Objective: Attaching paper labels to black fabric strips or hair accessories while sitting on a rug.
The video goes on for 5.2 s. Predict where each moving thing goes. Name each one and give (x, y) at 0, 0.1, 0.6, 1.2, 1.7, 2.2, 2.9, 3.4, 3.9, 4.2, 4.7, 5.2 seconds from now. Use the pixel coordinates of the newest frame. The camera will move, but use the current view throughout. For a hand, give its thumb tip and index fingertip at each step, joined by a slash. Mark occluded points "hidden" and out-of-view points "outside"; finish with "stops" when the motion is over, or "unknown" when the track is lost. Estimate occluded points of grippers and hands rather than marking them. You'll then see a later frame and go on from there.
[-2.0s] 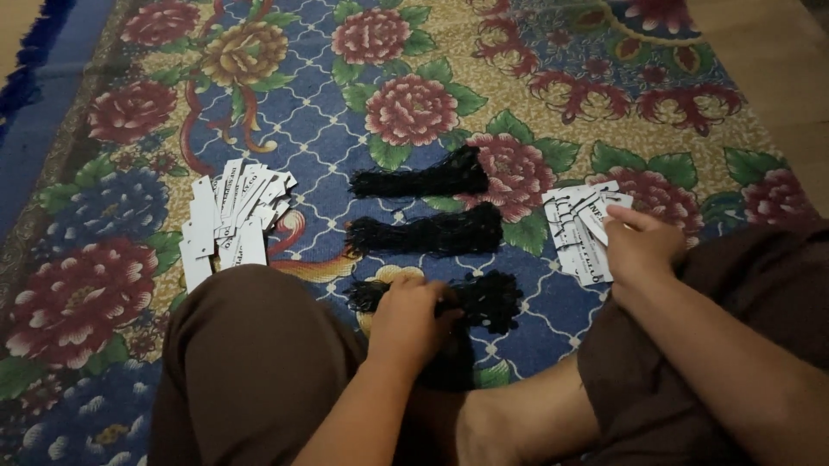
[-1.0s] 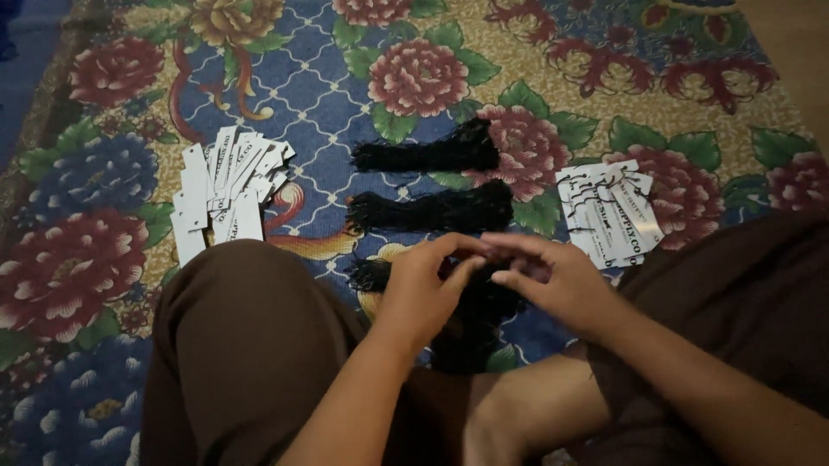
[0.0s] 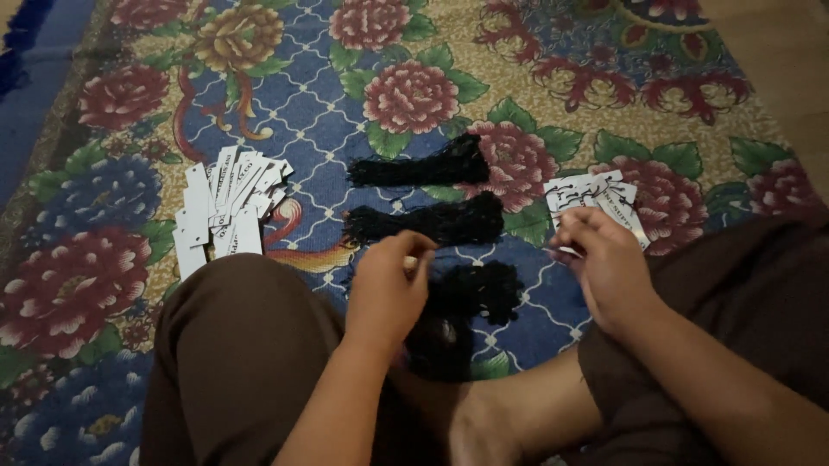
white printed paper label: (247, 234) (247, 234) (247, 234) (247, 234) hidden hidden (453, 292) (473, 320) (474, 323) (484, 338) (476, 326) (478, 288)
thin black string: (490, 252) (493, 243) (443, 258) (476, 286) (488, 271) (487, 269) (484, 269) hidden hidden hidden hidden hidden
left hand: (429, 261)/(433, 253) (414, 252)/(418, 247) (440, 265)/(432, 252) (468, 295)/(470, 282) (326, 228)/(279, 228) (290, 238)/(269, 237) (467, 275)/(463, 242) (485, 280)/(486, 269) (483, 285)/(485, 279) (492, 300)/(479, 292) (486, 288)/(470, 279) (477, 279)/(477, 277)
right hand: (568, 217)/(560, 218) (573, 215)/(564, 217) (518, 249)/(509, 225) (485, 289)/(483, 289) (498, 278)/(496, 277) (499, 277)/(495, 275) (498, 279)/(494, 277) (497, 279)/(488, 284) (489, 290)/(483, 292) (499, 278)/(491, 282) (493, 285)/(487, 290) (503, 273)/(481, 277)

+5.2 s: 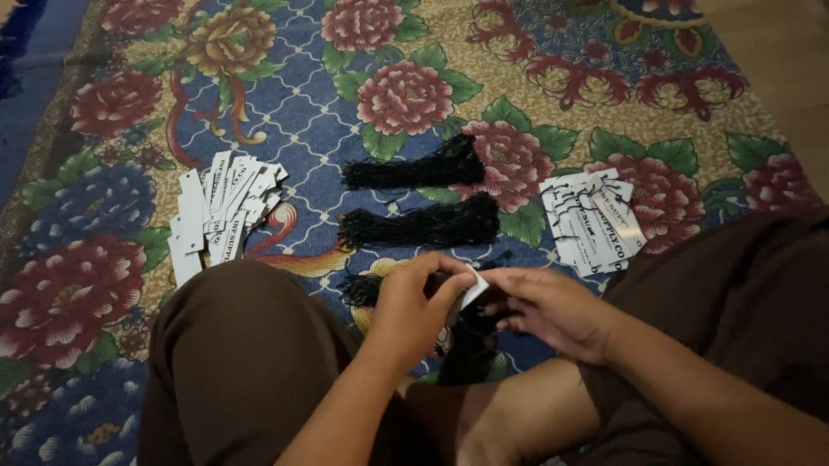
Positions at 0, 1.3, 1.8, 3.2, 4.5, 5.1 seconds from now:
white printed paper label: (471, 293) (510, 243) (510, 292) (494, 299) (510, 266) (484, 257)
thin black string: hidden hidden hidden hidden (460, 266) (456, 303)
left hand: (471, 283)/(471, 281) (460, 300)/(469, 276) (487, 323)/(497, 305) (457, 272)/(458, 275) (458, 261)/(454, 256) (435, 258)/(430, 256)
right hand: (498, 276)/(476, 280) (529, 241)/(489, 234) (523, 300)/(458, 268) (490, 305)/(470, 264) (521, 285)/(495, 255) (474, 323)/(471, 325)

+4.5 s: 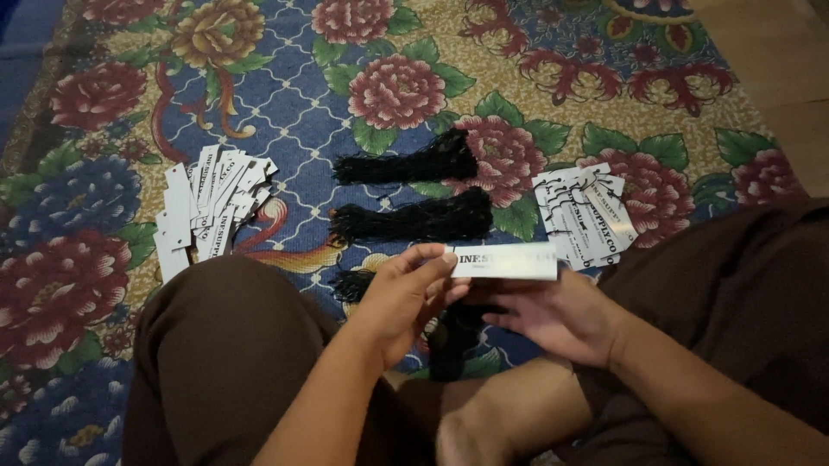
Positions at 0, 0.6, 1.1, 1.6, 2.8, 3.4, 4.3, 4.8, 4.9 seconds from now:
white printed paper label: (501, 261) (476, 253) (479, 294) (538, 271) (523, 277) (502, 254) (607, 206) (601, 220) (601, 220)
thin black string: (452, 263) (449, 299) (467, 291) (486, 282) (475, 281) (471, 272) hidden hidden hidden
left hand: (450, 258)/(446, 252) (427, 255)/(422, 252) (450, 274)/(444, 273) (480, 280)/(478, 262) (469, 278)/(469, 266) (474, 269)/(458, 264) (453, 294)/(450, 272) (448, 278)/(436, 265) (451, 282)/(435, 265)
right hand: (513, 281)/(487, 251) (467, 319)/(464, 322) (483, 286)/(481, 277) (531, 313)/(508, 300) (530, 304)/(513, 253) (491, 280)/(486, 292) (593, 206)/(588, 207) (499, 262)/(503, 251) (490, 268)/(494, 256)

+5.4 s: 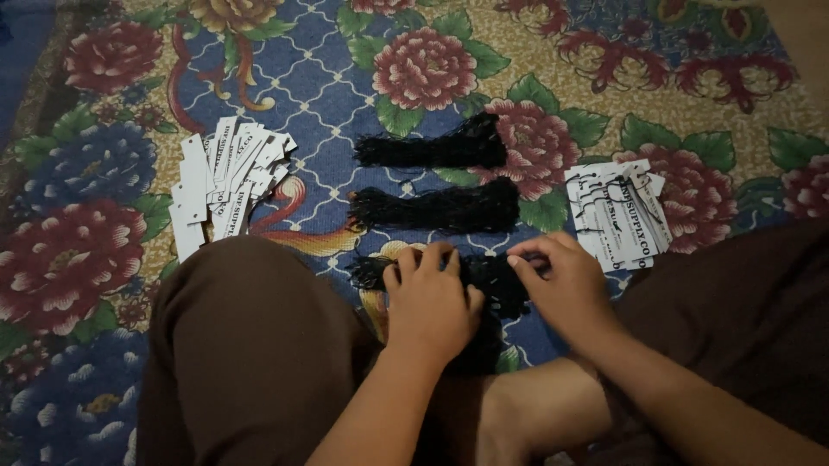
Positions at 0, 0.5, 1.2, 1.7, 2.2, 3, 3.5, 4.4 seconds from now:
white printed paper label: (237, 214) (237, 214) (237, 214) (237, 214) (237, 214) (237, 214) (237, 214) (243, 163)
thin black string: hidden (501, 267) (481, 245) (477, 237) (485, 255) (484, 259) (501, 261) (497, 263)
left hand: (468, 290)/(453, 258) (486, 282)/(499, 278) (423, 262)/(434, 239) (403, 239)/(405, 223) (451, 258)/(443, 246) (454, 275)/(455, 269) (386, 240)/(371, 233) (283, 175)/(249, 183)
right hand: (512, 263)/(514, 256) (509, 282)/(488, 242) (526, 245)/(521, 241) (553, 245)/(548, 242) (530, 271)/(527, 256) (518, 259)/(510, 259) (511, 267)/(507, 255) (506, 273)/(501, 262)

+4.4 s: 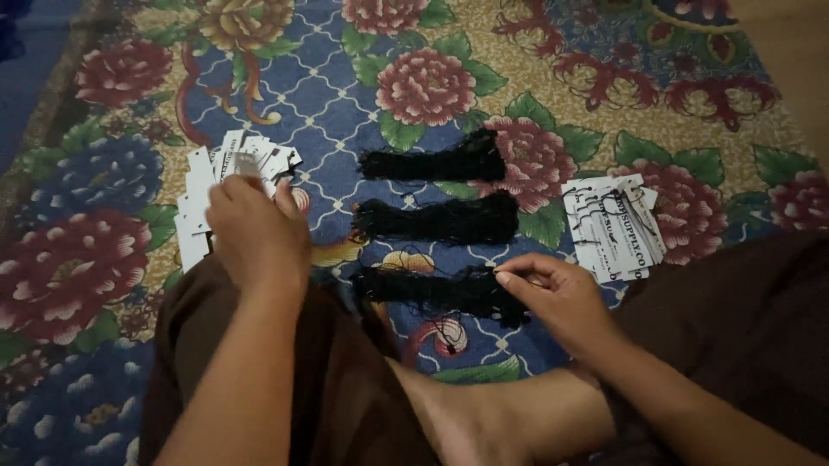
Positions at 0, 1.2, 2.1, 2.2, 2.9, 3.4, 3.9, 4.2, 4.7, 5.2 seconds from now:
white printed paper label: (246, 171) (512, 275) (523, 323) (521, 320) (538, 319) (542, 297) (552, 296) (542, 316) (553, 348) (524, 303)
thin black string: (494, 271) hidden hidden hidden (494, 271) (471, 257) (509, 270) hidden hidden hidden
left hand: (284, 182)/(250, 191) (505, 292)/(507, 263) (495, 282)/(490, 266) (495, 281)/(489, 266) (494, 286)/(491, 277) (381, 225)/(379, 239) (504, 285)/(509, 279) (508, 275)/(514, 292) (533, 300)/(539, 297) (508, 275)/(505, 275)
right hand: (503, 281)/(498, 270) (518, 275)/(507, 270) (516, 281)/(503, 274) (516, 280)/(504, 275) (508, 289)/(494, 285) (524, 263)/(523, 264) (544, 251)/(525, 284) (516, 268)/(512, 292) (524, 253)/(520, 282) (536, 267)/(529, 249)

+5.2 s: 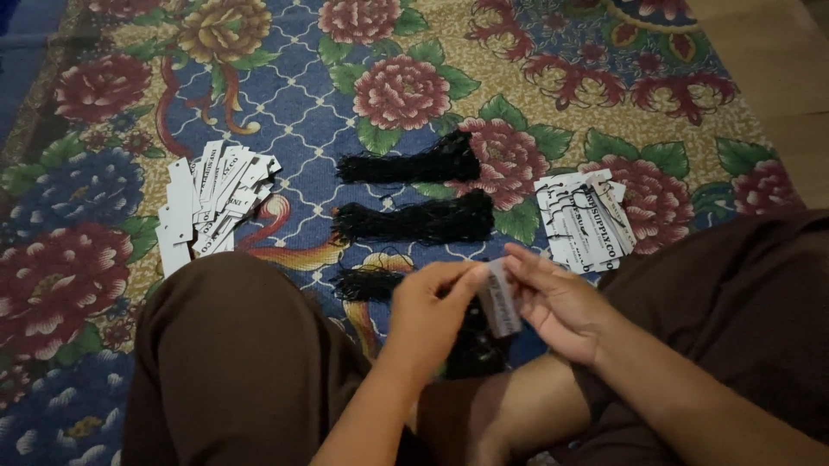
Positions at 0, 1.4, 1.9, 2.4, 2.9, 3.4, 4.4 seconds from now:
white printed paper label: (500, 298) (500, 264) (486, 241) (514, 300) (500, 338) (493, 280) (516, 332)
thin black string: hidden hidden (461, 282) (464, 292) (469, 300) (467, 287) (474, 302)
left hand: (485, 272)/(483, 272) (462, 267)/(465, 258) (439, 266)/(448, 254) (461, 275)/(472, 270) (459, 304)/(473, 299) (450, 278)/(461, 275) (476, 293)/(476, 275)
right hand: (514, 265)/(509, 248) (478, 321)/(469, 314) (483, 313)/(468, 303) (516, 292)/(488, 270) (495, 284)/(496, 271) (483, 302)/(485, 289) (490, 309)/(484, 291)

